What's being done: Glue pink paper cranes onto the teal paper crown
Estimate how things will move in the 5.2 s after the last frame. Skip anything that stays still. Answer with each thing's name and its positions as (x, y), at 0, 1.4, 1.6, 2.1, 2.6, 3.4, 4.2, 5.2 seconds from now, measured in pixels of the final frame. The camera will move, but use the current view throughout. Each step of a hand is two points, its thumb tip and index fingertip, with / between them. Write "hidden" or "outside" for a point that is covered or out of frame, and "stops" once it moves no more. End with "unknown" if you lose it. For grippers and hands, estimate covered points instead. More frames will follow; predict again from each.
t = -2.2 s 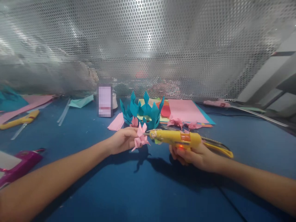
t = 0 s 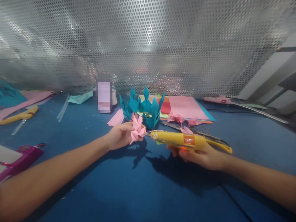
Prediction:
pink paper crane: (138, 129) (139, 132) (141, 131) (143, 133) (142, 132) (142, 134) (142, 136) (142, 132)
left hand: (137, 130)/(142, 130) (138, 132)/(143, 133) (141, 134)/(144, 131) (142, 136)/(145, 134) (141, 133)/(144, 132) (141, 135)/(144, 134) (142, 137)/(146, 134) (142, 134)/(144, 132)
right hand: (177, 151)/(169, 152) (182, 150)/(182, 159) (183, 154)/(181, 160) (181, 156)/(178, 160) (180, 155)/(180, 160) (181, 151)/(178, 155) (179, 151)/(180, 158) (183, 156)/(181, 160)

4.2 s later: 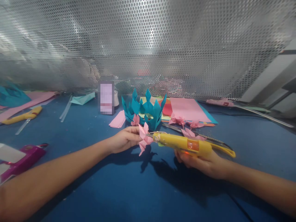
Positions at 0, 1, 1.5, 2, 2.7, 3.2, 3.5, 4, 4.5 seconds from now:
yellow hot glue gun: (188, 144) (189, 148) (189, 149) (190, 145) (189, 140) (190, 144) (193, 143) (194, 146) (170, 169)
pink paper crane: (145, 138) (144, 135) (144, 134) (142, 133) (142, 133) (141, 131) (140, 129) (140, 128) (131, 120)
left hand: (144, 139)/(148, 137) (144, 137)/(146, 135) (144, 136)/(146, 135) (142, 136)/(143, 133) (141, 138)/(143, 134) (140, 132)/(142, 130) (140, 130)/(139, 128) (140, 131)/(140, 128) (128, 119)/(128, 119)
right hand: (182, 155)/(182, 162) (186, 160)/(184, 164) (184, 161)/(185, 165) (184, 155)/(185, 163) (183, 151)/(184, 160) (183, 154)/(185, 161) (183, 153)/(177, 152) (182, 153)/(178, 152) (180, 177)/(164, 158)

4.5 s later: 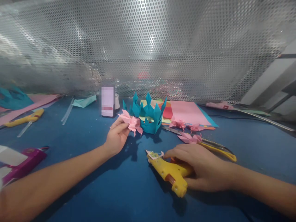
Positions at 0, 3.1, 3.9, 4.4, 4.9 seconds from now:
pink paper crane: (132, 123) (136, 122) (140, 127) (145, 108) (143, 108)
teal paper crown: (145, 117) (164, 123) (164, 125) stops
left hand: (129, 123)/(129, 122) (138, 121)/(137, 125) (140, 129)/(137, 130) (133, 121)/(136, 120) (144, 136)/(148, 124)
right hand: (180, 181)/(165, 161) (161, 105)/(168, 108) (142, 122)/(145, 126) (153, 101)/(151, 105) (153, 102)/(149, 106)

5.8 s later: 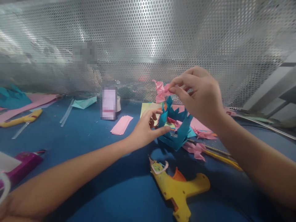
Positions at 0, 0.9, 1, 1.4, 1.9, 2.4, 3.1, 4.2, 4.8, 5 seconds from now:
pink paper crane: (162, 91) (166, 89) (167, 88) (169, 86) (173, 82) (173, 82) (176, 81) (134, 97) (143, 83) (149, 105)
teal paper crown: (175, 128) (178, 130) (179, 130) (178, 128) (179, 129) (181, 127) (148, 113) (149, 114) (155, 111) (151, 112)
left hand: (168, 127)/(163, 115) (173, 122)/(167, 125) (177, 124)/(167, 126) (174, 119)/(168, 124) (160, 139)/(166, 126) (161, 137)/(165, 128) (143, 123)/(139, 116) (149, 131)/(152, 128) (150, 123)/(143, 125) (151, 121)/(147, 122)
right hand: (173, 88)/(169, 90) (177, 84)/(175, 87) (178, 84)/(176, 86) (181, 82)/(178, 84) (185, 79)/(182, 80) (184, 80)/(183, 80) (187, 78)/(185, 79) (143, 95)/(139, 97) (153, 78)/(148, 80) (155, 95)/(151, 99)

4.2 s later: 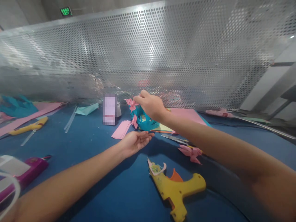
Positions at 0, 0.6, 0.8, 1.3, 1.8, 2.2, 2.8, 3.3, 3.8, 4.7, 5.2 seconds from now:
pink paper crane: (132, 104) (139, 91) (144, 111) (154, 128) (154, 130) (153, 130) (153, 131) (153, 131) (153, 131) (150, 133) (149, 132)
left hand: (147, 134)/(149, 131) (148, 126)/(141, 129) (148, 125)/(144, 126) (150, 128)/(143, 130) (154, 133)/(145, 124) (153, 133)/(145, 124) (153, 134)/(146, 124) (154, 133)/(145, 124) (154, 134)/(145, 125) (151, 130)/(141, 134) (150, 129)/(147, 129)
right hand: (140, 101)/(137, 103) (148, 87)/(144, 89) (149, 102)/(147, 105) (157, 119)/(157, 122) (156, 121)/(156, 124) (155, 122)/(156, 124) (155, 122)/(155, 125) (155, 123)/(156, 125) (156, 122)/(155, 126) (152, 127)/(153, 127) (152, 125)/(151, 125)

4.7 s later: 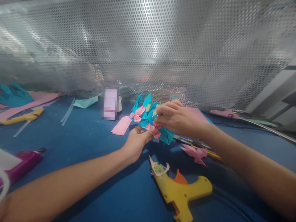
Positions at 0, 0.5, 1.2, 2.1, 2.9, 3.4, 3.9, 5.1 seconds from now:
left hand: (156, 128)/(144, 132) (156, 126)/(151, 126) (155, 126)/(153, 126) (155, 127)/(155, 127) (156, 129)/(155, 131) (157, 128)/(156, 130) (157, 129)/(157, 129) (155, 138)/(156, 131)
right hand: (157, 125)/(157, 125) (158, 122)/(155, 122) (158, 122)/(158, 122) (158, 121)/(158, 123) (157, 126)/(159, 129) (156, 128)/(158, 130) (156, 127)/(157, 132) (159, 133)/(157, 132)

